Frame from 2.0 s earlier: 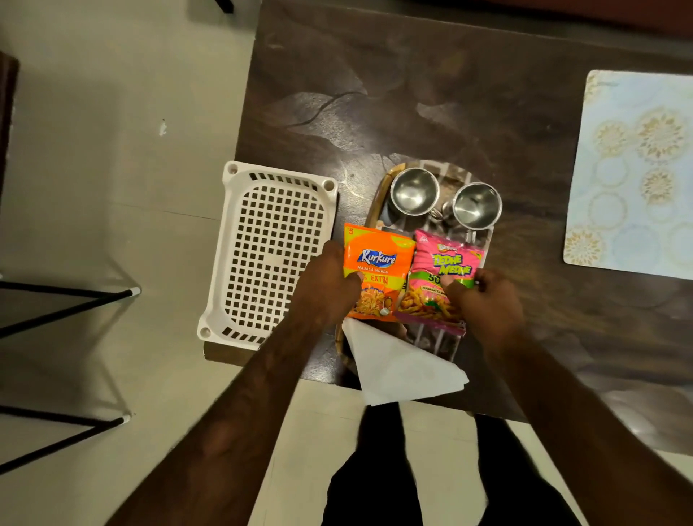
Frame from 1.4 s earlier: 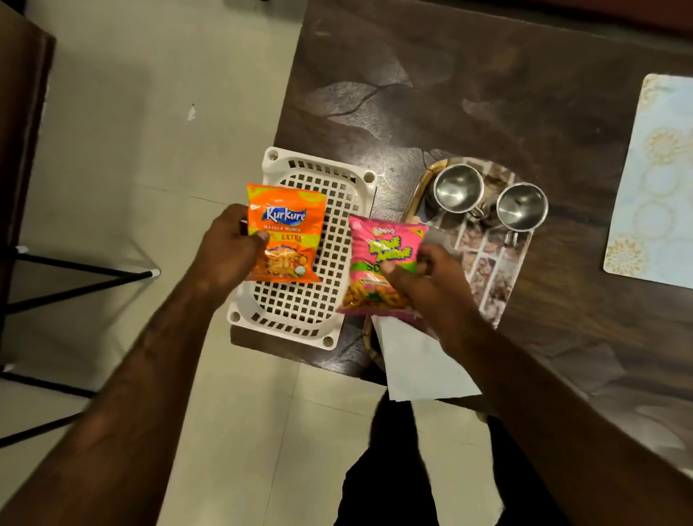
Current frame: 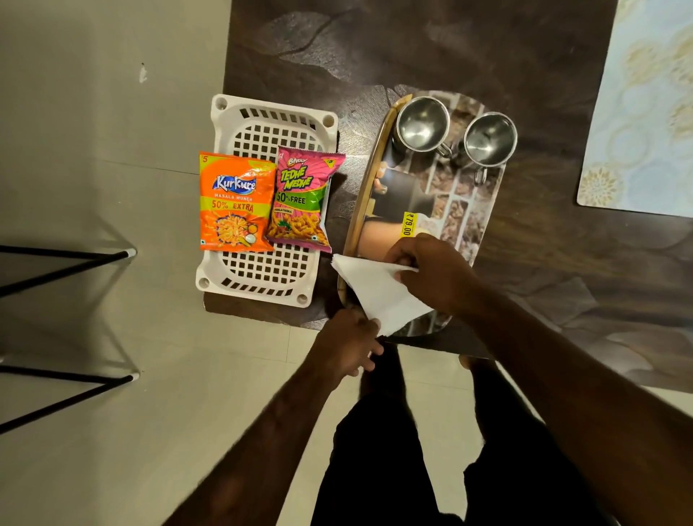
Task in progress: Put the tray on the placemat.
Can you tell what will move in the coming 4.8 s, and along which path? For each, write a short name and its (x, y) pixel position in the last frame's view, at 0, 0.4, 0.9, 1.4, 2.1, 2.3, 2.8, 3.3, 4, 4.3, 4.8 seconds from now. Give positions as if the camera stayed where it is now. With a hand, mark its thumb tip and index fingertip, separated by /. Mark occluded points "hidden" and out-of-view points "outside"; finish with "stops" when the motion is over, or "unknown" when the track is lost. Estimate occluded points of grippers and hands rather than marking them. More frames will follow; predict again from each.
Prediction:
pink Tedhe Medhe snack packet: (302, 200) (302, 200) (302, 200) (302, 200) (302, 200) (302, 200) (302, 200) (299, 198) (432, 237) (468, 234) (462, 229)
white folded paper napkin: (381, 291) (388, 301) (403, 304) stops
steel cup with handle: (422, 125) (422, 125) (422, 125) (433, 121) (436, 123) (435, 123) stops
left hand: (377, 320)/(378, 329) (382, 322)/(376, 332) (405, 213)/(388, 203) (438, 150)/(427, 95) (425, 147)/(448, 88) (423, 146)/(447, 89) (274, 181)/(276, 163) (288, 223)/(284, 215) (417, 244)/(405, 218) (449, 234)/(437, 216) (381, 214)/(371, 199)
right hand: (405, 275)/(389, 265) (409, 281)/(393, 269) (485, 193)/(503, 175) (466, 147)/(508, 118) (465, 137)/(512, 120) (465, 138)/(511, 121) (485, 222)/(478, 218) (290, 197)/(318, 191) (429, 248)/(436, 230) (460, 241)/(467, 229) (517, 241)/(538, 223)

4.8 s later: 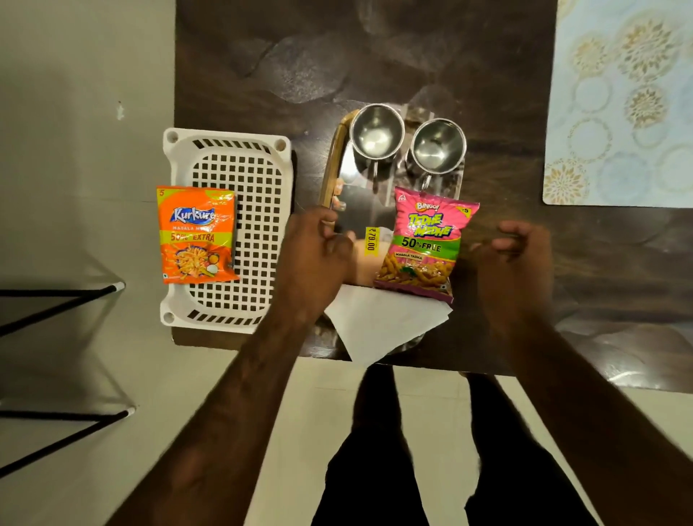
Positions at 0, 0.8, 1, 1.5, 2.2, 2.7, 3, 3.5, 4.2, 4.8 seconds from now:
orange Kurkure snack packet: (197, 235) (211, 236) (220, 235) (333, 229) (355, 222) (353, 222) (347, 223) stops
white perforated plastic basket: (228, 231) (228, 231) (228, 231) (228, 231) (228, 231) (228, 231) (228, 231) (228, 247) (223, 250) (226, 256)
left hand: (337, 233)/(326, 217) (205, 241)/(171, 228) (212, 243)/(181, 228) (325, 235)/(302, 212) (350, 221)/(315, 211) (345, 218)/(314, 216) (270, 269)/(244, 246) (277, 320)/(251, 283) (309, 321)/(292, 312) (312, 322)/(296, 319)
right hand: (482, 248)/(501, 228) (310, 251)/(292, 242) (315, 254)/(298, 245) (357, 266)/(361, 226) (426, 248)/(412, 233) (445, 235)/(434, 225) (440, 239)/(426, 230) (407, 245)/(396, 237) (407, 146)/(392, 139) (360, 90)/(370, 104)

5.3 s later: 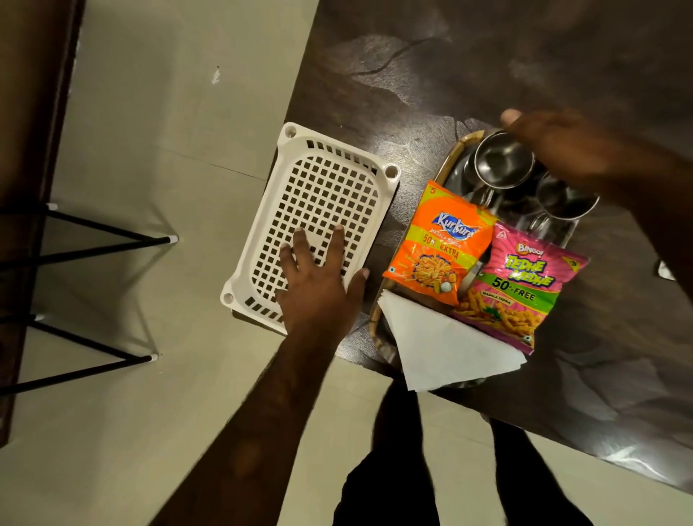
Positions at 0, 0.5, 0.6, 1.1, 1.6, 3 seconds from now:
orange Kurkure snack packet: (442, 244) (442, 244) (442, 244) (442, 244) (442, 244) outside
pink Tedhe Medhe snack packet: (519, 287) (519, 287) (519, 287) (519, 287) (519, 287) outside
white folded paper napkin: (439, 345) (439, 345) (439, 345) (439, 345) (439, 345) outside
steel cup with handle: (504, 161) (504, 161) (504, 161) (504, 161) (504, 161) outside
steel cup with handle: (566, 194) (566, 194) (566, 194) (566, 194) (566, 194) outside
printed oval serving tray: (476, 260) (476, 260) (476, 260) (476, 260) (474, 265) outside
left hand: (365, 271)/(335, 229) (364, 271)/(329, 231) (366, 271)/(331, 231) (397, 342)/(368, 334) (420, 349)/(395, 346) outside
right hand: (504, 108)/(493, 123) (506, 110)/(495, 121) (507, 106)/(499, 116) (506, 109)/(497, 111) (506, 118)/(498, 130) outside

